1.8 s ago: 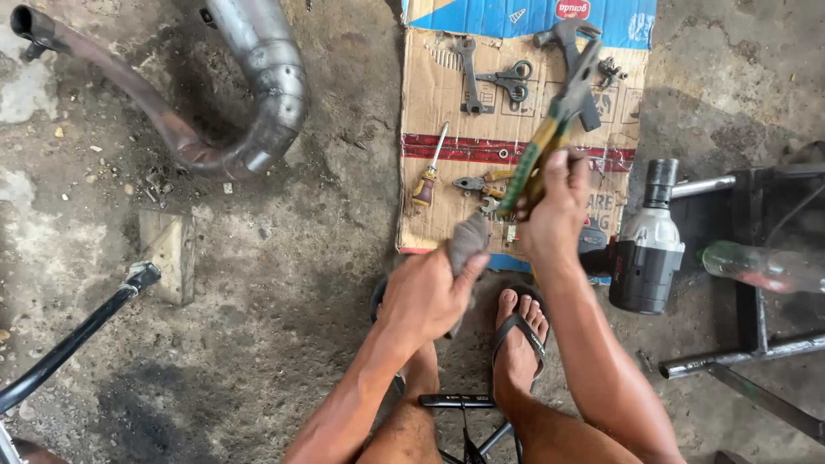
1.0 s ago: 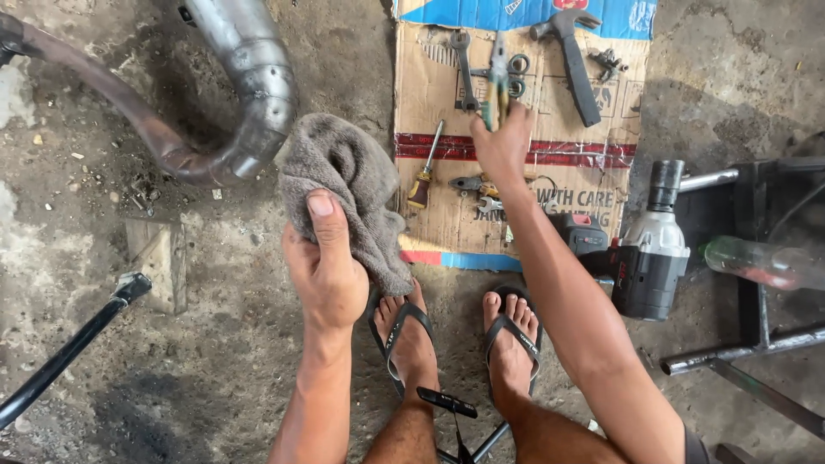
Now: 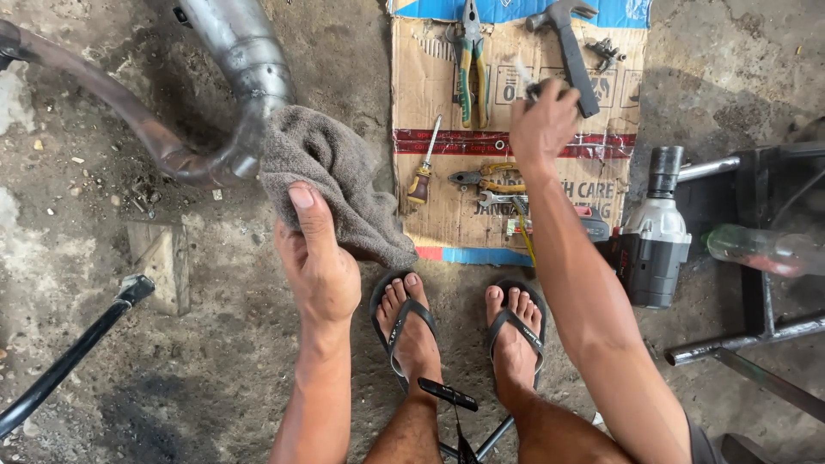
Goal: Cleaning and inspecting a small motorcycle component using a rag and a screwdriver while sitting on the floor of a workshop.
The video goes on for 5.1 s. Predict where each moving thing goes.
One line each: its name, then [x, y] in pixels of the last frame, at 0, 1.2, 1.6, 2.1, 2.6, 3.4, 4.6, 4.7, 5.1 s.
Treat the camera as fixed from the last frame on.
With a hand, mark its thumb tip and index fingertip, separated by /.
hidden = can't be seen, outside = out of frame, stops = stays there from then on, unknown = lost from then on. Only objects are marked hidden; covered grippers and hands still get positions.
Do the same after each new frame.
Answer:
gray rag: [335, 178] [447, 141] [392, 112] [384, 146] [369, 122] [384, 158] [476, 166] [472, 146] [471, 192]
dark-handled scissors: [530, 85] [470, 136] [475, 172] [422, 218] [523, 83] [510, 54] stops
yellow-handled pliers: [485, 178] [485, 178] [485, 178] [485, 178] [485, 178] [504, 120] [486, 127] [502, 126] [495, 126]
left hand: [298, 191]/[339, 164] [448, 142]/[453, 157] [412, 154]/[431, 152] [420, 138]/[428, 161] [349, 130]/[358, 180] [335, 165]/[374, 192] [474, 147]/[495, 147] [501, 154]/[484, 151] [461, 151]/[495, 192]
right hand: [522, 104]/[544, 90] [462, 168]/[451, 165] [463, 184]/[470, 181] [412, 242]/[418, 235] [507, 100]/[525, 85] [536, 142]/[537, 132] [513, 170]/[496, 155] [526, 169]/[513, 152] [528, 162]/[507, 155]

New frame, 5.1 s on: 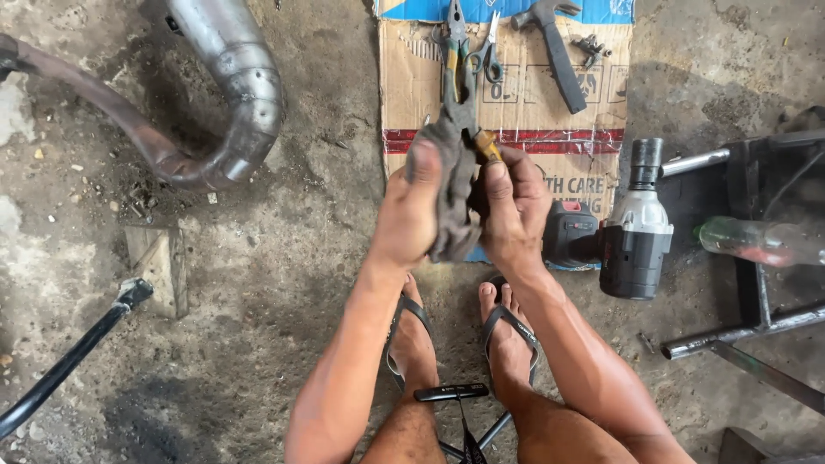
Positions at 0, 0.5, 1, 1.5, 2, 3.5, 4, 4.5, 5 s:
gray rag: [449, 187] [422, 180] [442, 171] [415, 170] [436, 201] [322, 155] [300, 150] [330, 154] [362, 154]
yellow-handled pliers: [469, 122] [548, 75] [505, 118] [474, 134] [462, 136] [510, 82] [523, 92] stops
red and yellow screwdriver: [419, 158] [419, 158] [419, 158] [419, 158] [419, 158] [419, 158] [424, 154] [414, 185] [429, 193]
left hand: [434, 147]/[474, 187] [423, 180]/[442, 207] [420, 163]/[461, 157] [429, 184]/[420, 168] [433, 147]/[464, 182] [266, 161]/[291, 119] [243, 175]/[254, 114] [361, 161]/[350, 170] [367, 161]/[364, 162]
right hand: [504, 156]/[485, 151] [561, 120]/[532, 114] [474, 174]/[479, 154] [455, 174]/[461, 134] [452, 168]/[445, 161] [499, 100]/[516, 97] [393, 170]/[423, 160] [389, 222]/[391, 195] [388, 222]/[391, 206]

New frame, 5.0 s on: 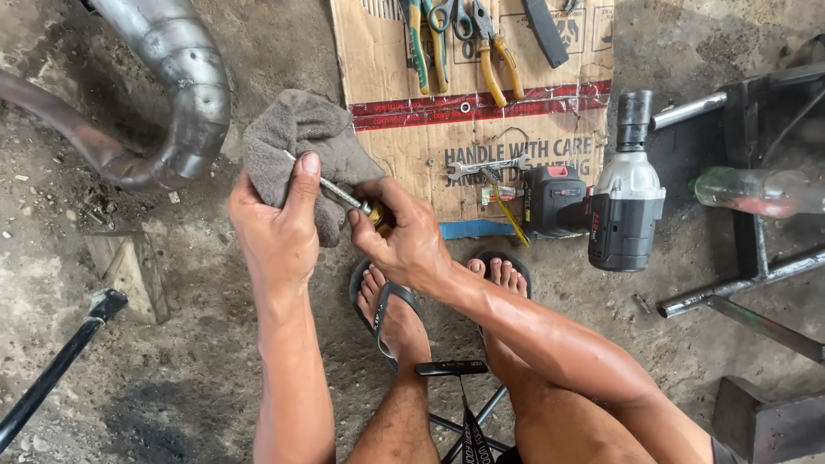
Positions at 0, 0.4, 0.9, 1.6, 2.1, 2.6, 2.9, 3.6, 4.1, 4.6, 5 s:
gray rag: [307, 144] [308, 143] [307, 144] [309, 149] [310, 150] [292, 148] [367, 112] [290, 66] [387, 144] [331, 113] [328, 123]
red and yellow screwdriver: [356, 204] [363, 201] [365, 200] [365, 204] [359, 209] [414, 152] [368, 151] [440, 162] [497, 119] [479, 133] [472, 121]
left hand: [314, 152]/[311, 152] [317, 150]/[313, 153] [317, 154]/[312, 149] [319, 159]/[315, 161] [320, 171]/[314, 153] [264, 134]/[329, 125] [382, 136]/[384, 135] [227, 41]/[294, 101] [350, 162]/[385, 179] [294, 121]/[310, 69] [271, 141]/[275, 89]
right hand: [353, 214]/[356, 195] [356, 212]/[357, 202] [358, 212]/[366, 194] [369, 215]/[376, 200] [371, 218]/[370, 208] [431, 159]/[408, 155] [403, 178]/[391, 176] [445, 167]/[434, 172] [503, 122]/[489, 123] [479, 139]/[466, 135] [471, 127]/[463, 108]

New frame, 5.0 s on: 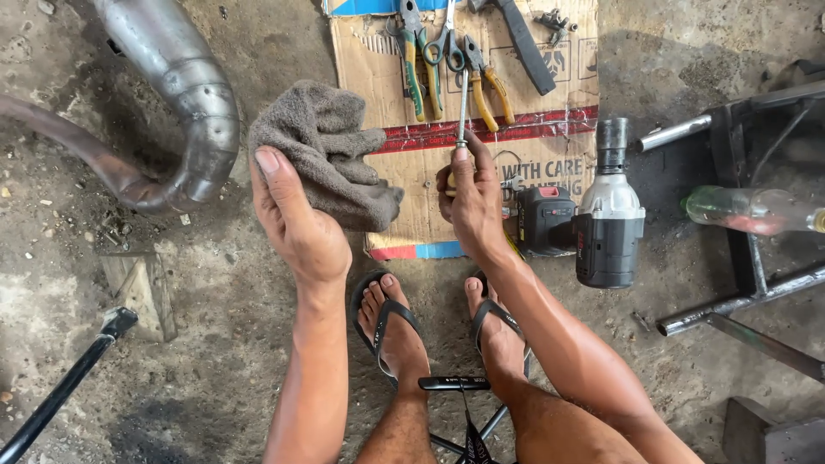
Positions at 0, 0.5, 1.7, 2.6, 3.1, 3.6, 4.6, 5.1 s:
gray rag: [325, 152] [321, 160] [343, 127] [310, 165] [287, 174] [295, 177] [404, 196] [412, 214]
red and yellow screwdriver: [459, 148] [469, 138] [455, 73] stops
silver open-end wrench: [511, 184] [511, 184] [511, 184] [511, 184] [472, 183] [454, 185] [412, 177] [412, 174]
left hand: [272, 169]/[277, 123] [263, 176]/[271, 131] [353, 140]/[324, 105] [310, 151]/[263, 147] [281, 176]/[225, 167] [292, 184]/[255, 162] [426, 215]/[404, 204] [435, 224]/[415, 221]
right hand: [462, 152]/[455, 135] [476, 151]/[447, 167] [475, 137]/[458, 135] [406, 184]/[405, 153] [460, 201]/[465, 188] [454, 189]/[448, 183] [422, 162]/[419, 148] [426, 156]/[422, 143]

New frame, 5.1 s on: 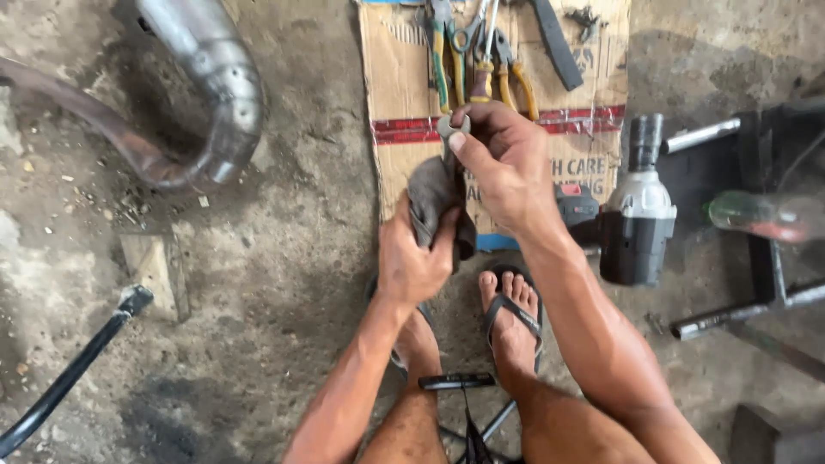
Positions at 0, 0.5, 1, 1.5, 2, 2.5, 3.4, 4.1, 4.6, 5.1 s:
gray rag: [436, 200] [439, 200] [418, 183] [421, 132] [353, 111] [376, 83] [391, 127] [419, 30] [439, 54] [439, 54]
silver open-end wrench: [451, 155] [462, 149] [481, 128] [438, 172] [472, 137] [514, 39] [513, 52] stops
small yellow-handled brush: [520, 225] [520, 225] [520, 225] [520, 225] [520, 225] [520, 225] [520, 225] [520, 225] [520, 225] [501, 205]
left hand: [459, 211]/[438, 207] [454, 219]/[432, 205] [430, 192]/[420, 184] [436, 132]/[425, 124] [348, 96]/[370, 114] [323, 91]/[328, 71] [414, 99]/[419, 103] [435, 21]/[404, 24] [325, 164]/[421, 122] [283, 154]/[348, 117]
right hand: [456, 141]/[453, 127] [466, 126]/[468, 112] [476, 129]/[461, 116] [440, 178]/[437, 206] [470, 157]/[464, 146] [497, 95]/[501, 65] [432, 170]/[420, 107] [434, 192]/[434, 167] [446, 160]/[459, 111] [490, 231]/[501, 213]

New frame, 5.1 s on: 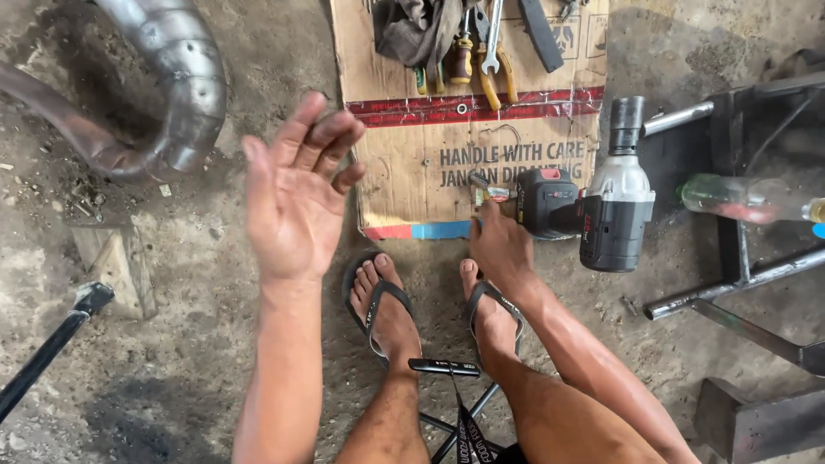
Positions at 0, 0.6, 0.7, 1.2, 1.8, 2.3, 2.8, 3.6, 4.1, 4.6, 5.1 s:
small yellow-handled brush: [485, 193] [479, 193] [473, 190] [484, 182] [455, 184] [454, 197] stops
small metal motorcycle component: [425, 162] [425, 162] [425, 162] [427, 161] [407, 152] [402, 174] [402, 184] [392, 186] [401, 186] [413, 189] [416, 191]
thin bent wire: [511, 129] [511, 129] [511, 129] [511, 129] [511, 129] [507, 129] [505, 130] [440, 153] [439, 151] [440, 162] [436, 167]
left hand: [248, 146]/[318, 104] [404, 165]/[404, 156] [421, 167]/[417, 157] [426, 166]/[423, 160] [412, 162]/[408, 152] [400, 185]/[400, 174] [409, 195]/[410, 179] [406, 196]/[375, 172] [412, 199]/[378, 168] [419, 200]/[413, 188] [420, 203]/[419, 188]
right hand: [474, 220]/[485, 200] [482, 210]/[487, 212] [475, 208]/[478, 208] [490, 188]/[489, 184] [456, 206]/[459, 195] [508, 155]/[512, 131] [503, 140]/[505, 139] [462, 166]/[462, 148] [456, 170]/[455, 153] [469, 162]/[461, 158] [455, 170]/[448, 169]

